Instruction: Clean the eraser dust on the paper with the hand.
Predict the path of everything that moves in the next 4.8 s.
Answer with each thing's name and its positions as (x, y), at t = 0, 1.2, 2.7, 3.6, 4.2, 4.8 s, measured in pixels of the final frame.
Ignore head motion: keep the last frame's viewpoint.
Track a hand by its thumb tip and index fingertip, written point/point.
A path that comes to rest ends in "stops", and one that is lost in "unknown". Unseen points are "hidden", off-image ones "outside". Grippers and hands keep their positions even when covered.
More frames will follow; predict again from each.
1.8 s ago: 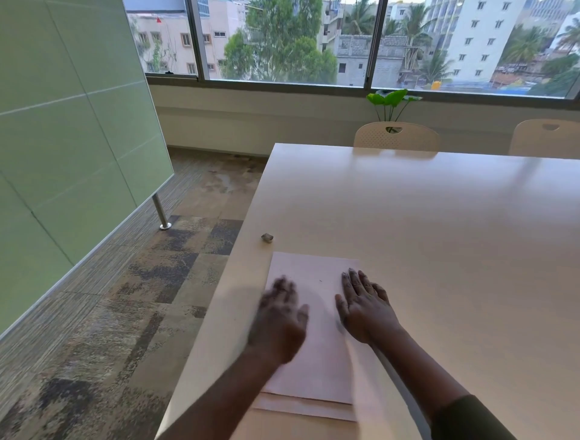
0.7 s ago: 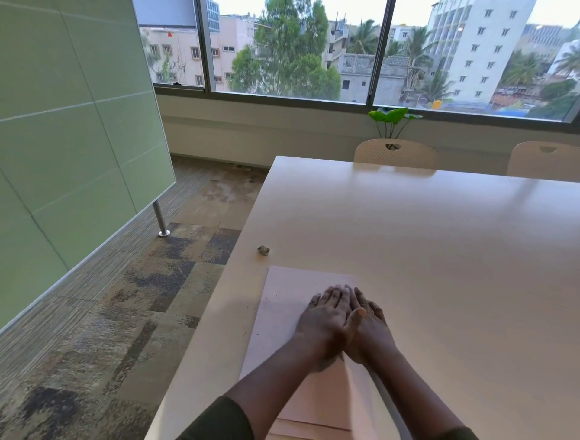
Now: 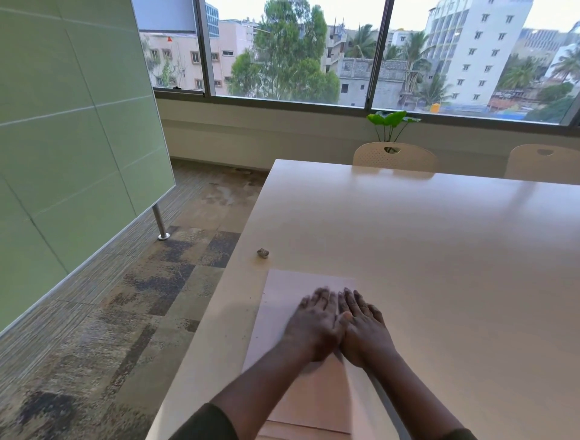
left hand: (347, 309)/(330, 287) (297, 317)/(280, 290) (268, 320)/(255, 291) (258, 306)/(242, 281) (259, 295)/(243, 272) (269, 320)/(257, 290)
right hand: (341, 319)/(342, 290) (321, 317)/(328, 291) stops

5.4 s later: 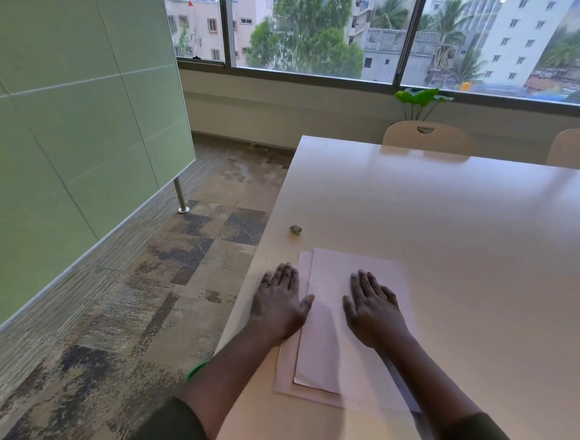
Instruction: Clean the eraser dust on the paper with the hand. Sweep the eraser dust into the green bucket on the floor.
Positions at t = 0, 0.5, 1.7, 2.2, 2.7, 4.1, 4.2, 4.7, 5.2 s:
left hand: (309, 293)/(293, 263) (291, 288)/(296, 261) (307, 287)/(295, 260) (300, 274)/(280, 249) (302, 295)/(293, 264) (141, 277)/(142, 257) (133, 272)/(137, 251) (130, 267)/(137, 258) (149, 287)/(157, 279)
right hand: (348, 294)/(356, 270) (373, 293)/(383, 275) (336, 294)/(348, 273) (334, 294)/(348, 272) (334, 294)/(347, 272) (195, 283)/(214, 264) (184, 276)/(203, 259) (176, 273)/(195, 261) (193, 299)/(207, 293)

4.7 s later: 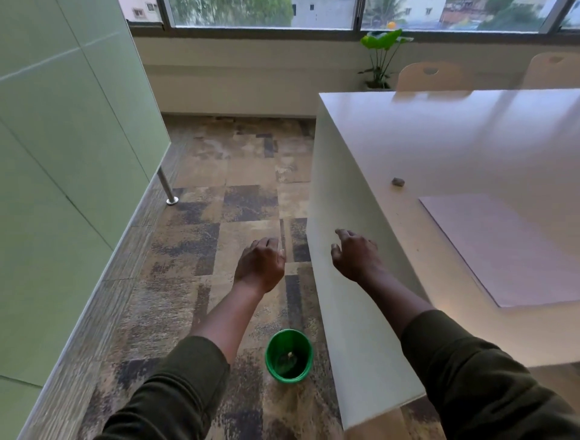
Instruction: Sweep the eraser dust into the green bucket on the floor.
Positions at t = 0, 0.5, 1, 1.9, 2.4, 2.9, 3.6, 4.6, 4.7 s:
green plastic bucket: (289, 357) (289, 357) (289, 357) (289, 355) (287, 331) (284, 283) (310, 260) (334, 264) (334, 264)
left hand: (280, 250)/(274, 242) (276, 269)/(273, 261) (266, 312)/(267, 310) (271, 359)/(273, 355) (262, 335)/(265, 328) (260, 281)/(257, 281) (268, 261)/(264, 248) (296, 266)/(287, 246) (296, 266)/(288, 248)
right hand: (334, 244)/(338, 229) (325, 269)/(328, 261) (315, 314)/(317, 313) (309, 359)/(310, 351) (313, 332)/(312, 325) (319, 279)/(319, 274) (365, 230)/(359, 215) (351, 234)/(362, 214) (344, 235)/(353, 212)

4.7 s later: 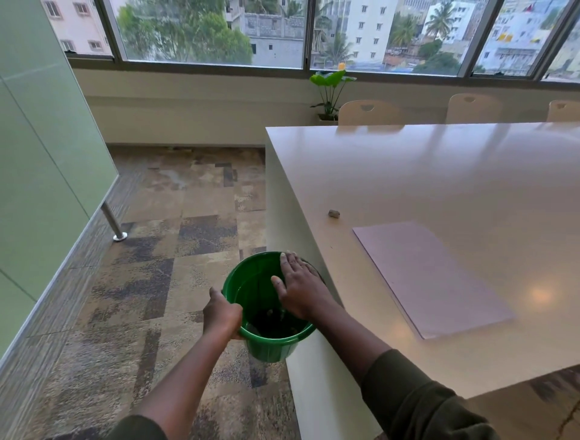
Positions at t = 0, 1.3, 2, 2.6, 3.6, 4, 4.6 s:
left hand: (228, 311)/(221, 291) (230, 299)/(220, 279) (229, 304)/(218, 280) (229, 302)/(216, 278) (229, 309)/(225, 294) (229, 307)/(221, 288) (225, 304)/(216, 287)
right hand: (274, 275)/(284, 249) (323, 253)/(342, 235) (325, 254)/(341, 236) (293, 259)/(301, 232) (310, 271)/(291, 248) (328, 263)/(344, 246) (289, 282)/(269, 267)

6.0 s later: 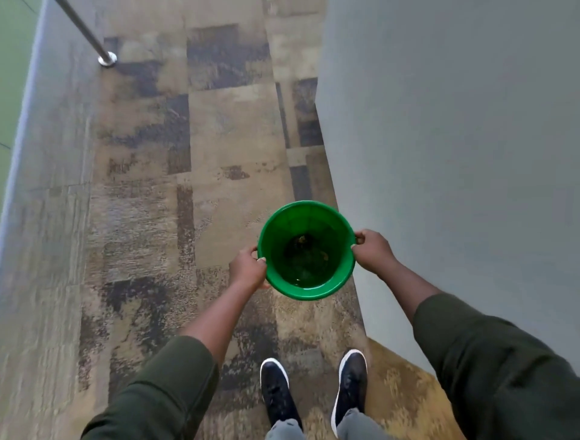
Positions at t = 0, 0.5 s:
green plastic bucket: (306, 250) (308, 267)
left hand: (263, 261)/(259, 248) (277, 275)/(275, 263)
right hand: (355, 249)/(350, 239) (339, 270)/(336, 261)

